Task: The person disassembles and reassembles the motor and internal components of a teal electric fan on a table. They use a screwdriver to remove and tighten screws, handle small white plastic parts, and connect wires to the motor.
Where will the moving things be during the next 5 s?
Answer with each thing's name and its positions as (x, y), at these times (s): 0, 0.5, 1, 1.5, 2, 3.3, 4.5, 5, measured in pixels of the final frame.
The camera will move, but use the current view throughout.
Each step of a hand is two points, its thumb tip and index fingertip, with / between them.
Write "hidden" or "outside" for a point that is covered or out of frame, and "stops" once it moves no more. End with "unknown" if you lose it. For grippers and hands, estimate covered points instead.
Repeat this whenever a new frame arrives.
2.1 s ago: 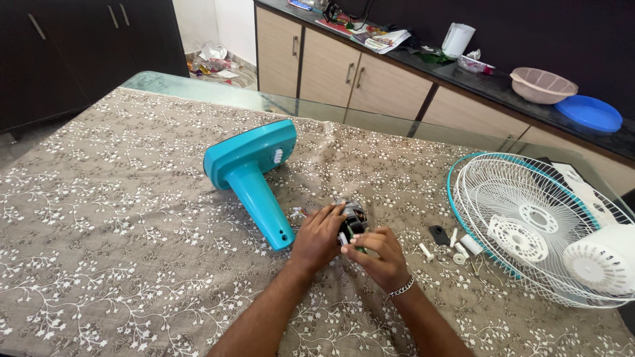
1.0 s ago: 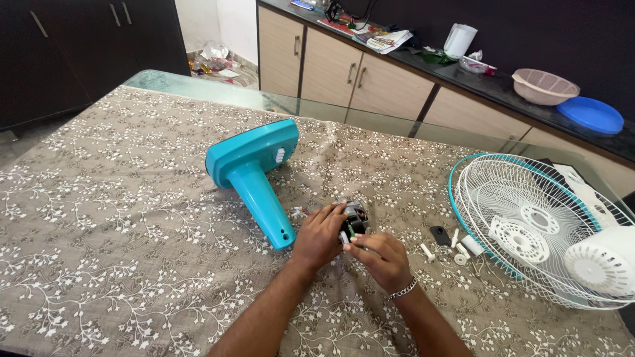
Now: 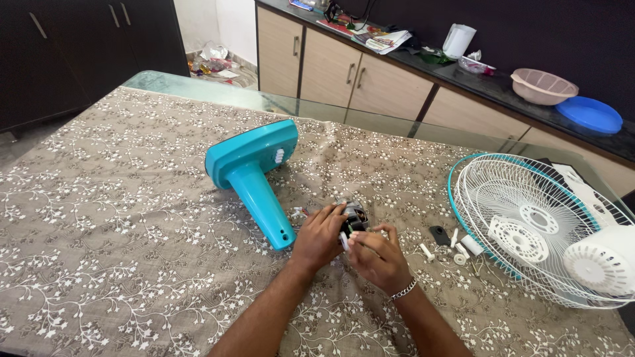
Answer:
green screwdriver: (351, 230) (349, 232) (359, 242) (354, 234) (358, 243) (354, 235) (350, 231) (350, 231)

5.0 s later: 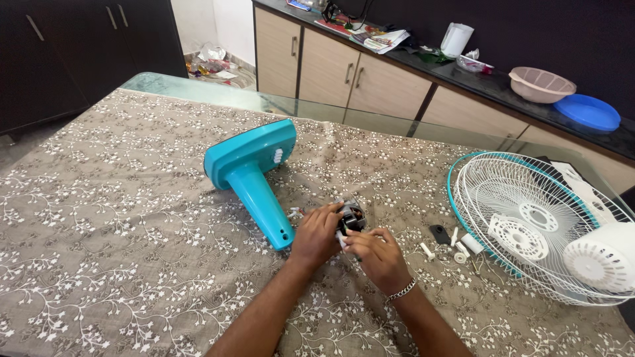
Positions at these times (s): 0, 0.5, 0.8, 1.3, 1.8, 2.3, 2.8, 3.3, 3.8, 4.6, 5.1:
metal fan motor with black gearbox: (350, 219) (352, 218) (353, 218) (354, 224) (355, 232) (351, 235) (344, 228) (342, 218) (344, 224) (342, 215) (342, 215)
green screwdriver: (348, 230) (351, 249) (353, 247) (378, 238) (404, 217) (394, 235) (394, 237) stops
thin white plastic shaft: (454, 236) (454, 236) (454, 236) (454, 236) (454, 236) (454, 236) (454, 236) (454, 236) (452, 238) (448, 242) (412, 227)
left hand: (339, 232)/(338, 215) (341, 229)/(340, 215) (342, 233)/(340, 215) (347, 240)/(347, 215) (351, 258)/(355, 219) (339, 262)/(350, 226) (327, 259)/(342, 217) (323, 234)/(327, 209) (311, 233)/(324, 206) (380, 271)/(393, 258) (387, 260)/(390, 232)
right hand: (351, 247)/(352, 246) (349, 245)/(348, 243) (342, 245)/(352, 241) (365, 238)/(373, 229) (394, 216)/(392, 209) (374, 228)/(384, 213) (348, 248)/(359, 221) (363, 228)/(371, 227) (423, 233)/(431, 232) (433, 241)/(440, 232) (413, 238)/(419, 228)

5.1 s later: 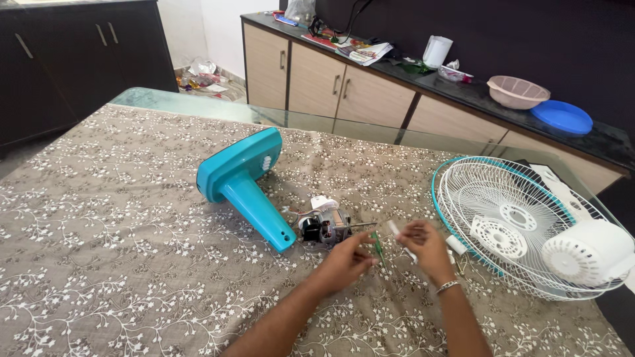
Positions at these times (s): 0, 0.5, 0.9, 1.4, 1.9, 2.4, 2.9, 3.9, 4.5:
thin white plastic shaft: (394, 229) (363, 242) (366, 247) (360, 240) (347, 233) (352, 240) (345, 239) (348, 235) (356, 242)
small white plastic gear: hidden hidden (450, 255) (421, 226) (371, 231) (362, 238) (358, 238) (379, 234) (367, 241)
left hand: (373, 262)/(374, 234) (362, 244)/(368, 240) (366, 247)/(371, 243) (358, 243)/(361, 236) (346, 241)/(347, 230) (349, 247)/(351, 239) (348, 244)/(347, 232) (348, 237)/(352, 236) (352, 248)/(352, 238)
right hand: (397, 240)/(403, 230) (409, 234)/(411, 231) (442, 263)/(449, 254) (420, 232)/(420, 225) (381, 234)/(374, 226) (361, 247)/(363, 230) (358, 250)/(358, 232) (380, 239)/(378, 229) (369, 248)/(367, 236)

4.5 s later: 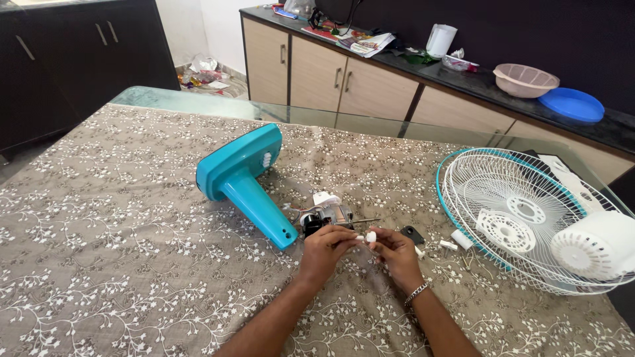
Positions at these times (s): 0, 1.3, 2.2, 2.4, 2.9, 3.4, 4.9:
thin white plastic shaft: (359, 238) (365, 240) (369, 228) (373, 227) (349, 229) (329, 235) (324, 236)
small white plastic gear: (371, 237) (369, 240) (367, 231) (373, 230) (354, 235) (332, 237) (323, 234)
left hand: (355, 244)/(355, 234) (361, 246)/(359, 226) (359, 249)/(351, 237) (338, 231)/(320, 217) (314, 253)/(318, 218) (320, 251)/(320, 219) (317, 250)/(313, 221)
right hand: (373, 244)/(371, 231) (369, 246)/(370, 233) (371, 237)/(364, 227) (374, 235)/(367, 223) (361, 246)/(359, 240) (340, 248)/(338, 240) (327, 245)/(326, 238)

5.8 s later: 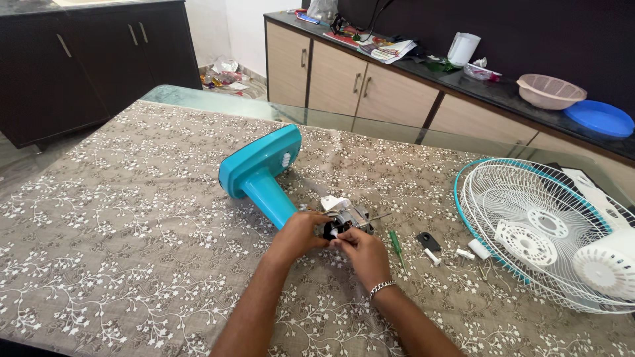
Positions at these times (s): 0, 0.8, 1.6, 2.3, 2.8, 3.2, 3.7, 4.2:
black plastic gearbox cover: (428, 242) (428, 242) (425, 239) (340, 229) (336, 229) (337, 236) (330, 232) (331, 231)
left hand: (329, 246)/(330, 219) (340, 241)/(329, 217) (339, 237)/(331, 216) (328, 220)/(331, 198) (333, 236)/(333, 220) (332, 242)/(333, 232) (329, 244)/(330, 230) (332, 236)/(332, 222)
right hand: (336, 243)/(338, 240) (342, 228)/(356, 229) (422, 238)/(434, 239) (352, 229)/(347, 221) (349, 237)/(343, 227) (336, 250)/(338, 228) (339, 249)/(357, 225) (341, 246)/(371, 214)

